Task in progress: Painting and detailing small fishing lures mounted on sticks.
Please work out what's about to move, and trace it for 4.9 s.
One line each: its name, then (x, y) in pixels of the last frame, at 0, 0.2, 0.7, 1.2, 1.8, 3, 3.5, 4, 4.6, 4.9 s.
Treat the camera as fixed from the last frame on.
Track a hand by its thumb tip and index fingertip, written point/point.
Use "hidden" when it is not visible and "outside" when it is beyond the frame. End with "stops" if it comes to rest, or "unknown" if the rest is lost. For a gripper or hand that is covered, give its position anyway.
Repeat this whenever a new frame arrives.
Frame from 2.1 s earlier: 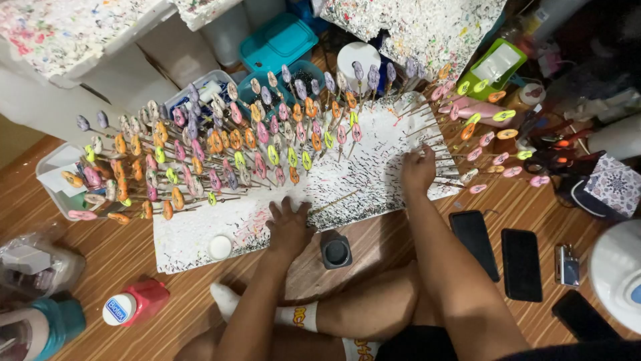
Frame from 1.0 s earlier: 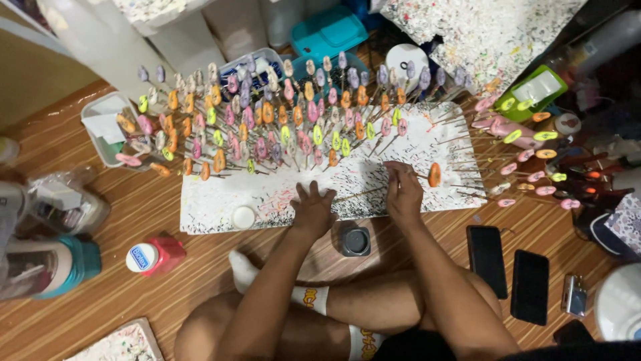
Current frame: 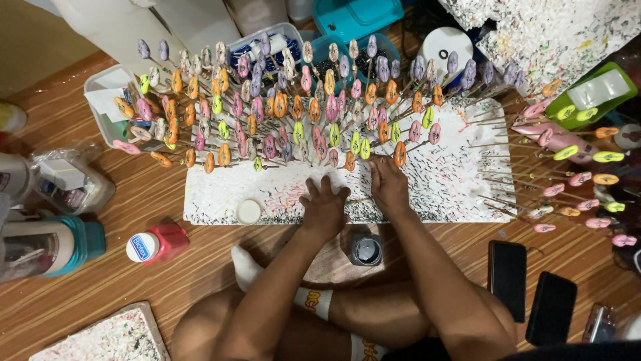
orange lure on a stick: (400, 153) (397, 148) (394, 140) (393, 141) (390, 137) (393, 140) stops
right hand: (372, 162)/(366, 162) (370, 161)/(367, 163) (371, 160)/(367, 160) (371, 161)/(367, 162) (370, 161)/(367, 161) (371, 162)/(368, 163) (370, 162)/(369, 160) (413, 172)/(410, 166) (476, 192)/(487, 195) (479, 193)/(484, 197)

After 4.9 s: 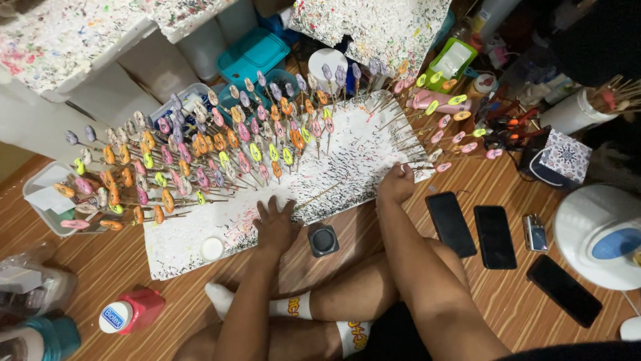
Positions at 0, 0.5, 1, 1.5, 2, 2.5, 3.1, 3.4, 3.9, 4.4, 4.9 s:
whitish lure on a stick: (435, 155) (432, 154) (426, 150) (352, 156) (316, 149) stops
right hand: (397, 163)/(403, 165) (402, 161)/(405, 156) (402, 161)/(399, 156) (330, 167)/(325, 166) (304, 166)/(309, 176) (304, 168)/(306, 173) (307, 171)/(304, 171) (306, 172)/(302, 169) (305, 172)/(305, 171) (320, 176)/(318, 169) (378, 172)/(376, 169)

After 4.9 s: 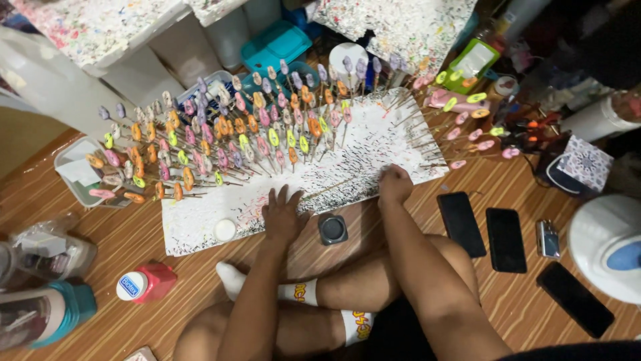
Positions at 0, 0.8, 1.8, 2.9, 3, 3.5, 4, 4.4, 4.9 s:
pink lure on a stick: (458, 164) (455, 162) (398, 143) (342, 143) (341, 144) stops
right hand: (390, 168)/(388, 165) (430, 159)/(425, 162) (373, 153)/(366, 150) (330, 160)/(334, 164) (330, 159)/(334, 166) (330, 160)/(333, 167) (329, 159)/(334, 167) (328, 159)/(332, 167) (334, 164)/(334, 160)

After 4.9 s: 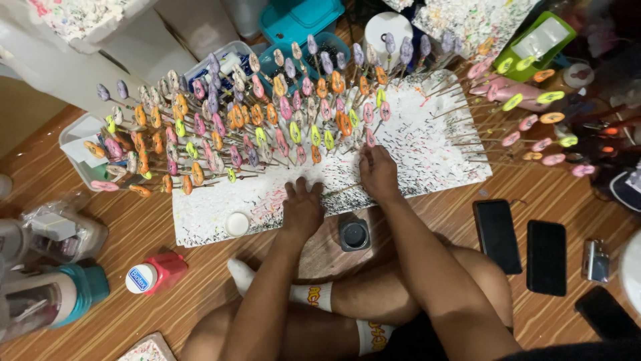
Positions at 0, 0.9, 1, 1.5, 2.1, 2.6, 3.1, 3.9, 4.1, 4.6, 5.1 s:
pink lure on a stick: (511, 138) (511, 138) (511, 138) (513, 135) (502, 148) (417, 147) (390, 141) (383, 135) stops
right hand: (363, 158)/(364, 154) (446, 148)/(454, 145) (448, 146)/(458, 146) (463, 143)/(467, 135) (468, 144)/(467, 138) (388, 149)/(385, 145) (371, 151)/(368, 149) stops

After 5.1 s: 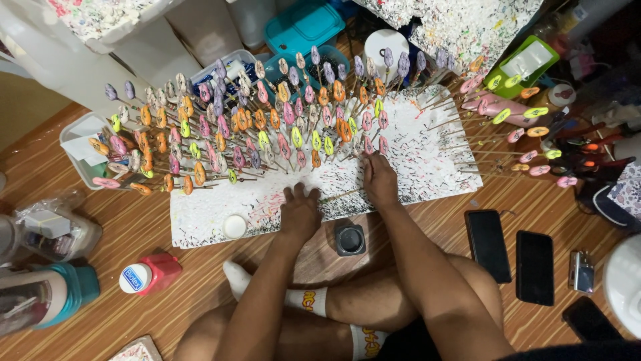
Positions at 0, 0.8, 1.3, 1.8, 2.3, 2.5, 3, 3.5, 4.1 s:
pink lure on a stick: (515, 135) (515, 135) (516, 136) (506, 143) (394, 163) (359, 161) (335, 153) (328, 150) (326, 144)
left hand: (319, 215)/(315, 197) (320, 215)/(317, 197) (323, 215)/(320, 197) (321, 213)/(317, 195) (315, 210)/(312, 193) (312, 207)/(311, 193) (305, 206)/(308, 194) stops
right hand: (367, 160)/(363, 159) (443, 159)/(449, 156) (446, 147)/(449, 145) (447, 145)/(444, 141) (355, 165)/(352, 166) (331, 170)/(332, 170) (317, 169)/(319, 171) (317, 170)/(324, 176) (318, 169)/(323, 176)

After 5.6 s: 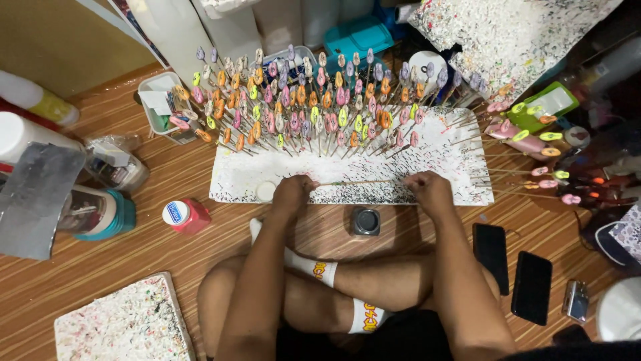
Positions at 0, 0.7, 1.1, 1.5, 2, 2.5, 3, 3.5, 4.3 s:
thin paintbrush: (361, 182) (350, 189) (335, 191) (311, 203) (314, 210) (222, 286) (223, 290) (286, 232) (427, 201)
neon yellow lure on a stick: hidden hidden hidden outside outside outside outside (98, 332) (332, 151)
left hand: (315, 186)/(312, 190) (312, 190)/(310, 203) (304, 198)/(303, 204) (266, 214)/(272, 216) (192, 312)/(185, 302) outside outside (152, 316)/(158, 308) (327, 183)/(329, 177)
right hand: (406, 189)/(407, 186) (387, 188)/(394, 193) (370, 197)/(371, 181) (339, 192)/(339, 188) (261, 240)/(257, 237) (161, 358)/(153, 358) (174, 359)/(167, 358) (226, 266)/(214, 266) (389, 196)/(385, 196)

